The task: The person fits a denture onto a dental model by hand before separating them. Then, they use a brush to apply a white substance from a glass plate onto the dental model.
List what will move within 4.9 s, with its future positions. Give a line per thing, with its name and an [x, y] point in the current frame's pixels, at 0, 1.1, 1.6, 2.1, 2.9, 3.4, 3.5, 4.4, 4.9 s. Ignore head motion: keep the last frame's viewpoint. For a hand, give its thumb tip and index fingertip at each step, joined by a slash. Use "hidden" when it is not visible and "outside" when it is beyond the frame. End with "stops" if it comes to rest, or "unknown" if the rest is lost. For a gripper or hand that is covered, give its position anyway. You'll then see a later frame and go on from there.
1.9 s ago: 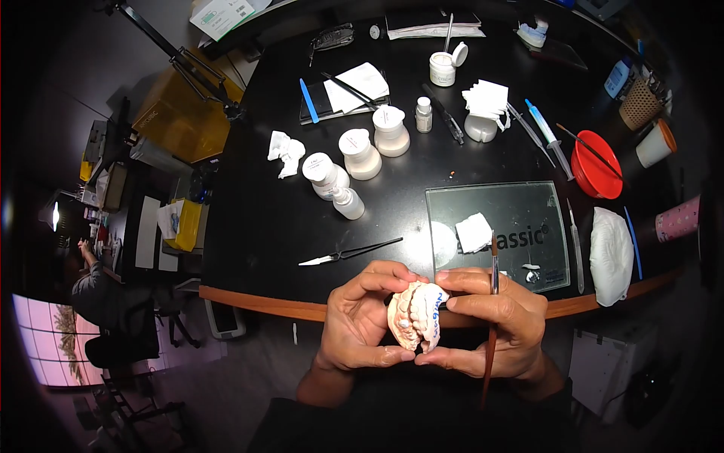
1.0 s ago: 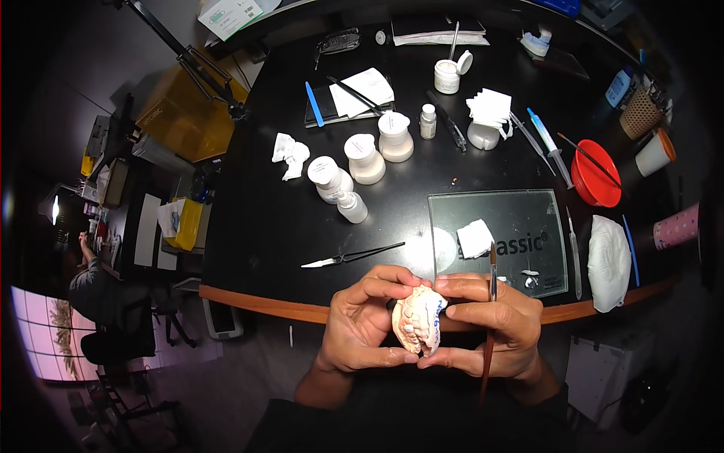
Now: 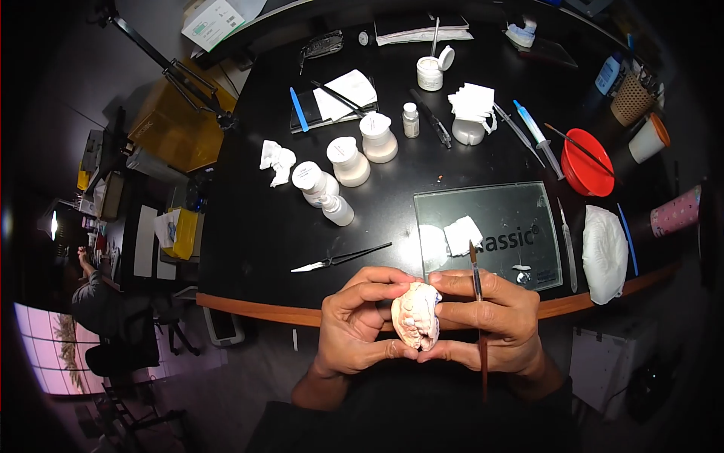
peach plaster dental model: [405, 320] [400, 317] [400, 317] [398, 313] [395, 308] [384, 310] [374, 307] [385, 276] [398, 268]
horseshoe-shaped denture cast: [425, 313] [430, 310] [430, 310] [430, 309] [467, 283] [452, 289] [447, 287] [426, 268] [426, 268]
fine brush with red-brown handle: [482, 322] [474, 322] [474, 322] [474, 321] [502, 300] [475, 306] [470, 306] [509, 318] [541, 327]
right hand: [425, 359]/[433, 310] [428, 357]/[438, 314] [427, 355]/[438, 313] [424, 358]/[435, 313] [444, 315]/[473, 259] [428, 311]/[458, 275] [422, 313]/[454, 276] [532, 405]/[543, 367] [553, 429]/[557, 371]

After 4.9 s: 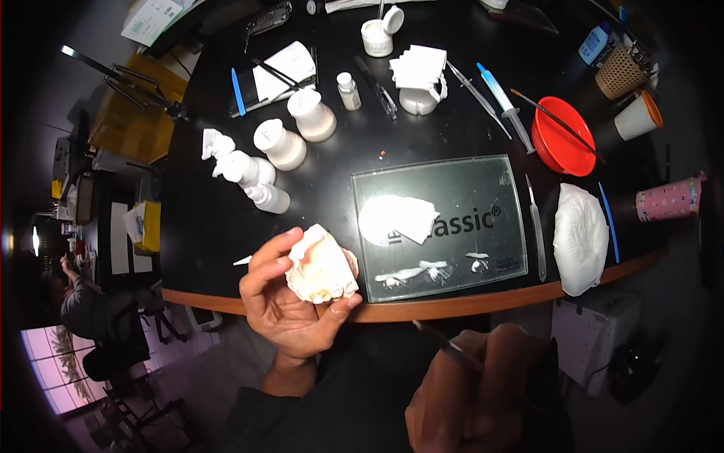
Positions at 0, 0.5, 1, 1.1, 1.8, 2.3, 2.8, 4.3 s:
fine brush with red-brown handle: [466, 360] [521, 307] [486, 316] [489, 319] [482, 324] [482, 323] [479, 321] [396, 352]
left hand: [358, 294]/[286, 259] [364, 303]/[297, 277] [360, 298]/[290, 261] [359, 298]/[290, 261] [363, 299]/[296, 263] [362, 298]/[297, 262] [366, 301]/[298, 264] [363, 292]/[310, 278]
right hand: outside/[476, 418] [529, 300]/[521, 265] [469, 302]/[472, 293] [469, 303]/[472, 295] [457, 303]/[459, 301] [458, 303]/[461, 302] [459, 304]/[460, 301] [357, 341]/[373, 338]

